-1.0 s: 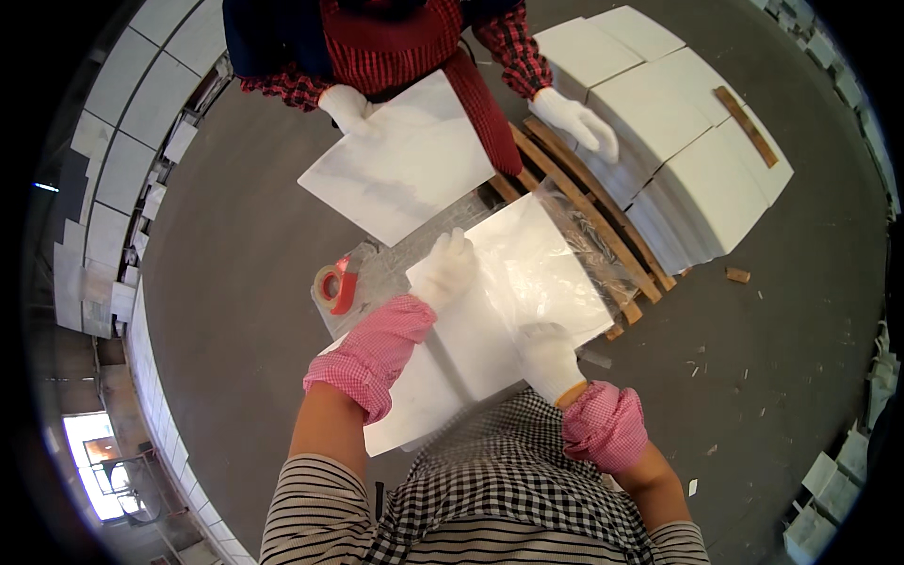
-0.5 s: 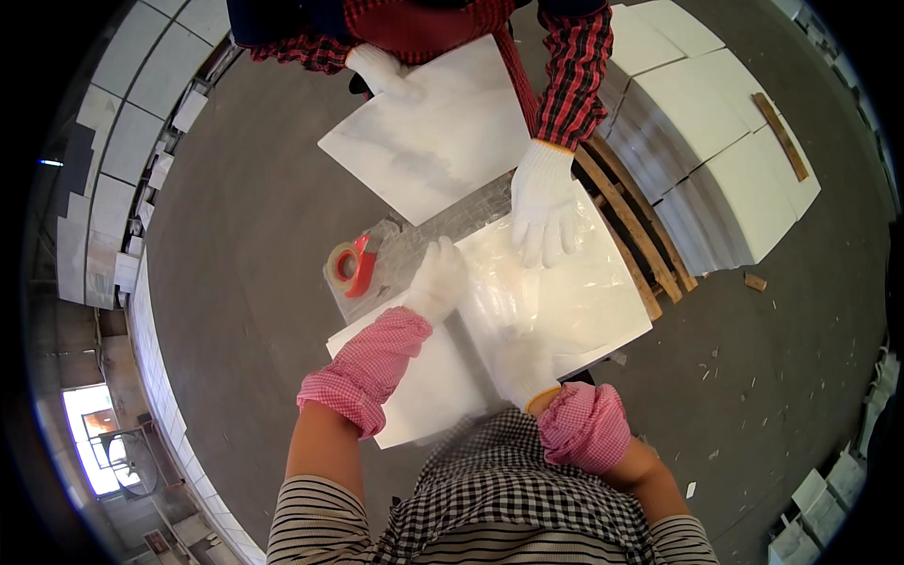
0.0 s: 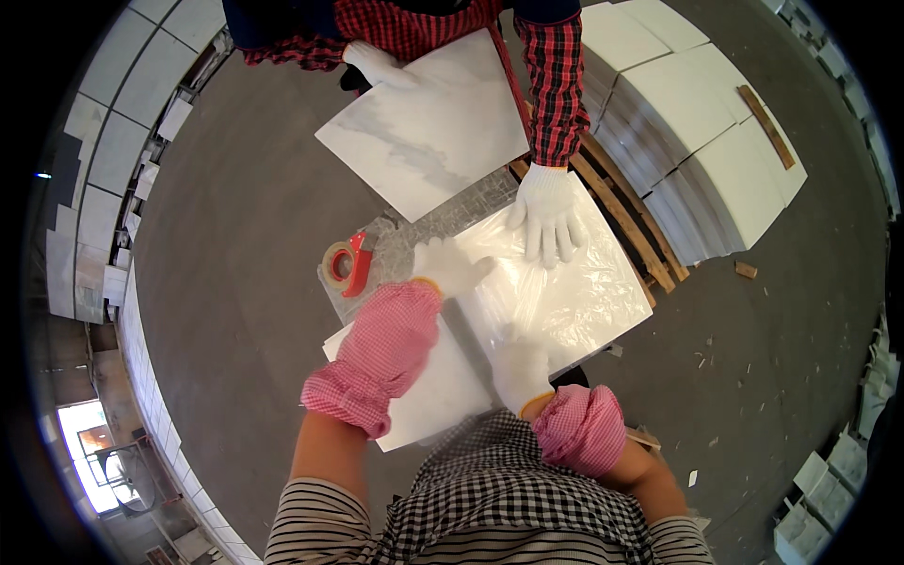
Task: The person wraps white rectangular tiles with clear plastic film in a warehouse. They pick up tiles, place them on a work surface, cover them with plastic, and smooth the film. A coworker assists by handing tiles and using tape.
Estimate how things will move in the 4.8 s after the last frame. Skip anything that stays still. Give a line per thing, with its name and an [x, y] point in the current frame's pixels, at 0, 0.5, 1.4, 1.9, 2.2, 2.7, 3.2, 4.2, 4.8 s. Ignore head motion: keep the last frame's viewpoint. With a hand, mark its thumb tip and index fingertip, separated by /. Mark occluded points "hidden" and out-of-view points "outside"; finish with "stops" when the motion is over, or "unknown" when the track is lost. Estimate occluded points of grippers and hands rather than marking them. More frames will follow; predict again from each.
clear plastic film sheet: [544, 290] [544, 281] [561, 301] [561, 294] [598, 317] [598, 317] hidden hidden hidden
clear plastic film sheet: hidden hidden hidden hidden hidden hidden hidden outside [637, 544]
left hand: [486, 270]/[455, 256] [499, 283]/[453, 254] [525, 291]/[517, 286] [505, 286]/[479, 261] [499, 287]/[485, 250] [472, 278]/[456, 252] [422, 266]/[406, 247] [555, 479]/[567, 469] [554, 484]/[555, 479]
right hand: [501, 362]/[507, 352] [509, 282]/[506, 258] [489, 348]/[491, 333] [515, 336]/[521, 317] [545, 353]/[589, 322] [538, 376]/[592, 349] [540, 429]/[579, 408] outside [637, 554]/[643, 548]

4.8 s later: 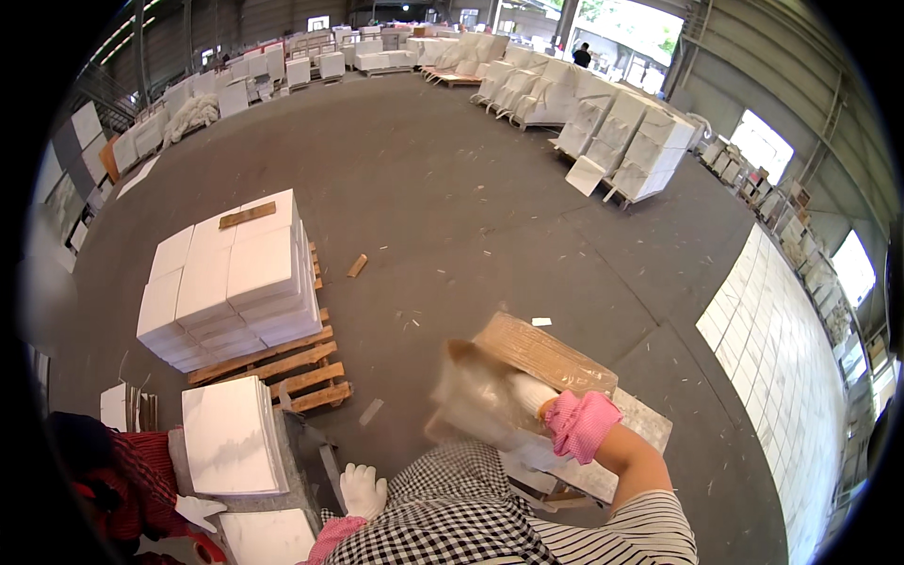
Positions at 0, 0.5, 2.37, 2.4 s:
clear plastic film sheet: [494, 395] [512, 383] [313, 372] [311, 372]
left hand: [382, 482]/[375, 481] [393, 432]/[387, 419] [319, 363]/[329, 354] [314, 358]/[323, 345]
right hand: [506, 393]/[507, 387] [531, 359]/[524, 365] [330, 348]/[328, 343] [332, 344]/[330, 340]

